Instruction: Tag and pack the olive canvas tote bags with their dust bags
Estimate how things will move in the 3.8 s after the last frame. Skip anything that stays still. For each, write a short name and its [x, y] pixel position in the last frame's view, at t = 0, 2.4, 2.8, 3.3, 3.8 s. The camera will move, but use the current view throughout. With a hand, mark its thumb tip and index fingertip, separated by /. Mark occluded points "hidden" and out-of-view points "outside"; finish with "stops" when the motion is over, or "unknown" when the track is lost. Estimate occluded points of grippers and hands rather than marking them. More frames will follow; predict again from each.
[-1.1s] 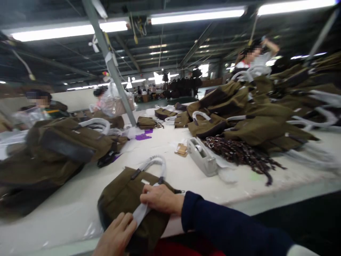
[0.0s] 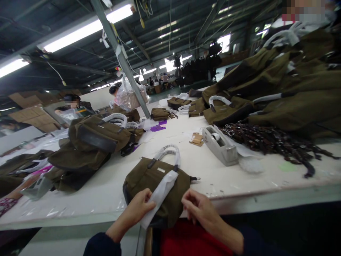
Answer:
white tissue wrap sleeve: [160, 196] hidden [172, 188] stops
right hand: [180, 200]/[181, 203] [233, 153]/[239, 158] [195, 184]/[200, 188] [168, 194]/[176, 193] [171, 194]/[166, 189]

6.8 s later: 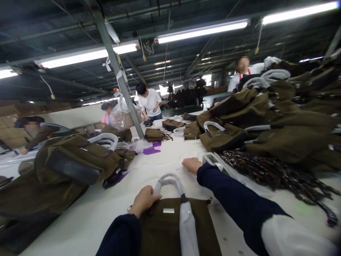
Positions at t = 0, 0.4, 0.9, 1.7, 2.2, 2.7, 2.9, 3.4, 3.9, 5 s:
olive canvas tote bag with wrapped handles: [172, 229] [171, 226] [166, 247] [165, 252] stops
brown hang tag with barcode label: hidden hidden hidden [184, 211] [140, 235] [148, 220] [148, 219] [159, 219] [154, 218] [157, 226]
left hand: [158, 196]/[153, 196] [157, 191]/[154, 195] [155, 188]/[152, 195] [149, 196]/[148, 203] [144, 203]/[144, 197] [140, 204]/[136, 199] [139, 215]/[136, 210] [146, 214]/[148, 220] [144, 212]/[145, 219] [149, 208]/[151, 213]

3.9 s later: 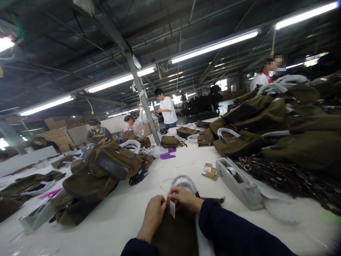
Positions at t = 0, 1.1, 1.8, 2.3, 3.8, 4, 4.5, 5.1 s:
brown hang tag with barcode label: [172, 208] [176, 214] [181, 212] stops
left hand: [164, 202]/[166, 208] [168, 199]/[170, 203] [170, 199]/[170, 202] [170, 200]/[171, 202] [172, 204]/[173, 207] stops

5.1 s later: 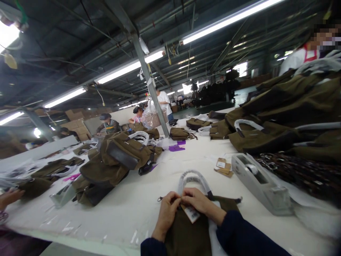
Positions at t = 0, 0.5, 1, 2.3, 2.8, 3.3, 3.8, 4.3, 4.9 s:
olive canvas tote bag with wrapped handles: [195, 228] [201, 249] [203, 253] [209, 253] [211, 255] outside [181, 169] [206, 219] [221, 234]
brown hang tag with barcode label: [190, 211] [190, 213] [181, 212] [179, 248] [179, 248] [179, 248] [179, 248] hidden hidden
left hand: [181, 199]/[182, 203] [174, 212]/[173, 205] [172, 211]/[172, 205] unknown
right hand: [182, 201]/[184, 202] [202, 224]/[190, 208] [185, 233]/[181, 231] [248, 237]/[241, 216] [240, 229]/[236, 214] [238, 206]/[235, 202] [213, 143]/[212, 140] [262, 229]/[245, 216] [275, 254]/[260, 243]

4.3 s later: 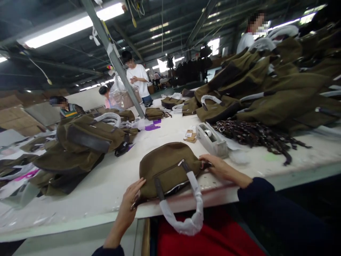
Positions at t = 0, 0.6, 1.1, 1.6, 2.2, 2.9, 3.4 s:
olive canvas tote bag with wrapped handles: [169, 171] [171, 172] [172, 170] [168, 168] [165, 167] [160, 171] [161, 170]
coiled dark shoulder strap: hidden hidden hidden hidden [191, 160] [163, 162] [179, 176]
left hand: [137, 196]/[145, 183] [159, 182]/[164, 182] [166, 170]/[164, 164] [156, 161]/[160, 161] [155, 160]/[158, 161] [158, 167]/[159, 174] [159, 167]/[161, 169]
right hand: [209, 169]/[200, 165] [209, 178]/[203, 175] [173, 173]/[169, 168] unknown

